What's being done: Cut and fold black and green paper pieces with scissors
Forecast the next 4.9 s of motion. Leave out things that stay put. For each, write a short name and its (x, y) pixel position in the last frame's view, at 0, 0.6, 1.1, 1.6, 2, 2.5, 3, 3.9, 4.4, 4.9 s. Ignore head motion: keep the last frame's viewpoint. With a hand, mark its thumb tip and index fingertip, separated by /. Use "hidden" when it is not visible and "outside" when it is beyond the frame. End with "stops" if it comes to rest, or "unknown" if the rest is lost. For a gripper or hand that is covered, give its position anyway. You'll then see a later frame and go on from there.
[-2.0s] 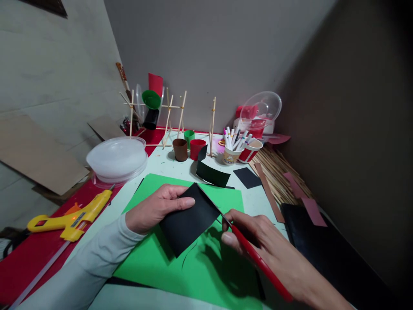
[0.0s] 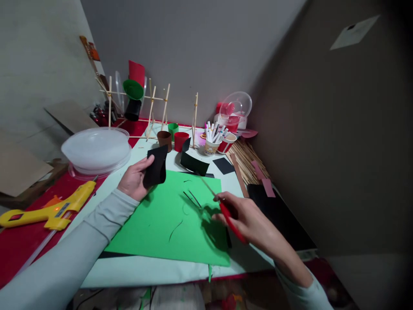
red-handled scissors: (225, 209) (241, 203) stops
creased black paper strip: (156, 165) (166, 173) (167, 174) (169, 176) (169, 178) (175, 191) (179, 175) (186, 171) (155, 172) (139, 164)
thin black paper trimming: (174, 230) (174, 230) (171, 241) (175, 255) hidden hidden hidden hidden hidden hidden
left hand: (157, 159)/(161, 156) (168, 164)/(169, 163) (171, 164)/(170, 165) (171, 164)/(172, 165) (172, 166)/(173, 167) (185, 176)/(185, 174) (175, 166)/(169, 166) (182, 179)/(179, 156) (149, 152)/(157, 151) (143, 154)/(145, 144)
right hand: (214, 213)/(214, 205) (201, 200)/(192, 191) (181, 247)/(177, 208) outside/(221, 298) outside (188, 183)/(191, 172) (193, 170)/(195, 178) (192, 170)/(199, 179) (180, 194)/(183, 203) (221, 196)/(218, 194)

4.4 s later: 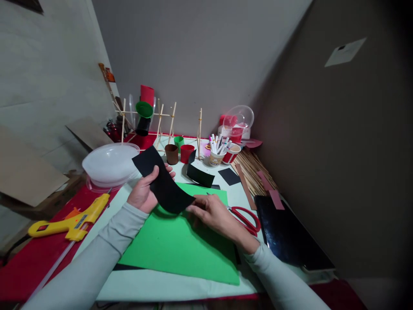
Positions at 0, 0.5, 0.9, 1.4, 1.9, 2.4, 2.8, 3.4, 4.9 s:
creased black paper strip: (164, 185) (150, 178) (151, 181) (145, 193) (154, 194) (155, 190) (144, 187) (184, 279) (183, 285)
curled black paper strip: (199, 175) (199, 175) (199, 175) (202, 166) (194, 187) (232, 181) (222, 176) (235, 173) (235, 173)
green paper sheet: (179, 232) (179, 232) (179, 232) (179, 232) (179, 232) (179, 232) (179, 232) (174, 223) (164, 184)
left hand: (159, 166)/(166, 165) (154, 169)/(155, 159) (154, 167)/(156, 161) (163, 173)/(169, 173) (161, 171)/(169, 164) (157, 171)/(167, 167) (147, 164)/(153, 163) (197, 263)/(190, 250) (193, 275)/(190, 266)
right hand: (187, 207)/(190, 215) (228, 209)/(224, 206) (217, 182)/(218, 178) (211, 172)/(207, 171) (206, 199)/(216, 207) (242, 181)/(244, 174) (221, 187)/(221, 179) (194, 210)/(190, 185) (199, 158)/(198, 160)

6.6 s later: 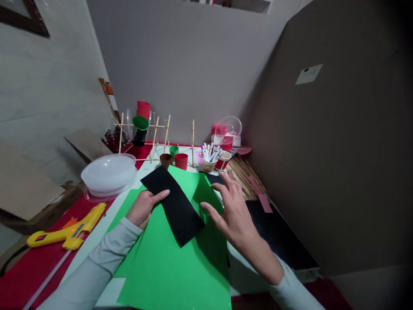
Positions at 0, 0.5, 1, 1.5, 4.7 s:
creased black paper strip: (174, 205) (179, 199) (194, 189) (193, 191) hidden
green paper sheet: (179, 243) (179, 243) (179, 234) (182, 235) (175, 187)
right hand: (208, 201)/(213, 187) (201, 208)/(200, 206) (221, 184)/(222, 185) (220, 183)/(222, 185) (240, 175)/(243, 174)

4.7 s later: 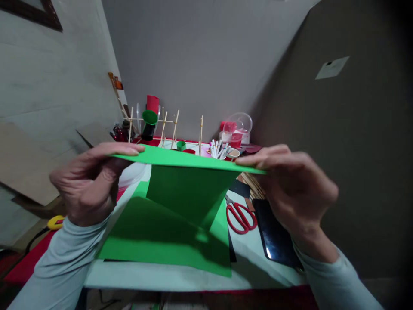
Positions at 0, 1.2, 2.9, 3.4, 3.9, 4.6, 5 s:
creased black paper strip: hidden (170, 270) (179, 216) (179, 216) (177, 218) stops
green paper sheet: (189, 181) (179, 220) (182, 198) stops
left hand: (128, 155)/(135, 152) (133, 252)/(143, 251) (155, 209)/(151, 208) (156, 209)/(151, 208) (155, 213)/(154, 199) (153, 216)/(148, 202) (151, 216)/(147, 204)
right hand: (256, 172)/(261, 170) (220, 268)/(206, 266) (208, 211)/(211, 209) (209, 212)/(212, 210) (208, 214)/(211, 211) (208, 216)/(211, 206) (207, 216)/(212, 213)

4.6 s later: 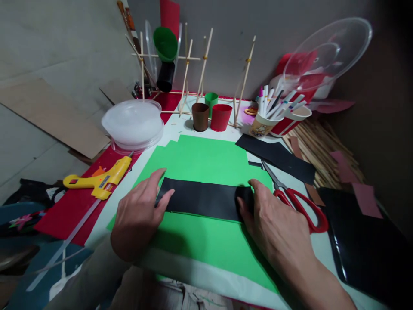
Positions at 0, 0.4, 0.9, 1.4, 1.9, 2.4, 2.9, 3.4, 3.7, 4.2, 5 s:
creased black paper strip: (203, 199) (203, 199) (201, 198) (200, 196) (199, 199) (202, 198) (202, 198) (200, 198) (200, 200) (193, 194) (190, 195)
green paper sheet: (208, 170) (207, 168) (207, 170) (210, 170) (210, 172) (211, 171) (208, 167) (207, 169) (207, 169) (203, 167) (200, 167)
left hand: (170, 189)/(165, 171) (169, 188)/(165, 173) (170, 190)/(168, 181) (185, 211)/(222, 197) (199, 214)/(226, 212) (201, 217)/(229, 214) (212, 252)/(224, 212) (209, 245)/(217, 213) (205, 240)/(215, 215) (214, 241)/(216, 215) (187, 227)/(207, 226)
right hand: (244, 199)/(250, 186) (243, 199)/(249, 196) (242, 198)/(253, 201) (244, 197)/(250, 200) (239, 213)/(239, 201) (238, 234)/(228, 211) (240, 238)/(227, 214) (245, 238)/(224, 215) (244, 242)/(222, 217) (224, 201)/(211, 185) (214, 223)/(209, 196)

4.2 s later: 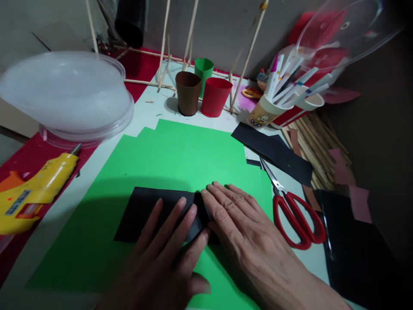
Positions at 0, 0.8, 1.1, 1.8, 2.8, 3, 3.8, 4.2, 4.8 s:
creased black paper strip: (177, 213) (171, 216) (173, 219) (180, 215) (186, 218) (187, 206) (201, 200) stops
green paper sheet: (192, 170) (186, 171) (187, 170) (193, 171) (193, 173) (192, 170) (198, 175) (199, 176) (201, 178)
left hand: (206, 274)/(207, 237) (168, 273)/(196, 261) (179, 248)/(197, 224) (157, 247)/(186, 227) (157, 253)/(187, 234) (166, 261)/(187, 231) (169, 271)/(194, 243) (160, 275)/(194, 245) (98, 278)/(144, 240)
right hand: (221, 225)/(202, 197) (206, 251)/(199, 212) (208, 251)/(196, 220) (213, 246)/(202, 218) (218, 238)/(204, 220) (213, 227)/(203, 210) outside/(199, 249) outside/(213, 250) outside/(232, 251)

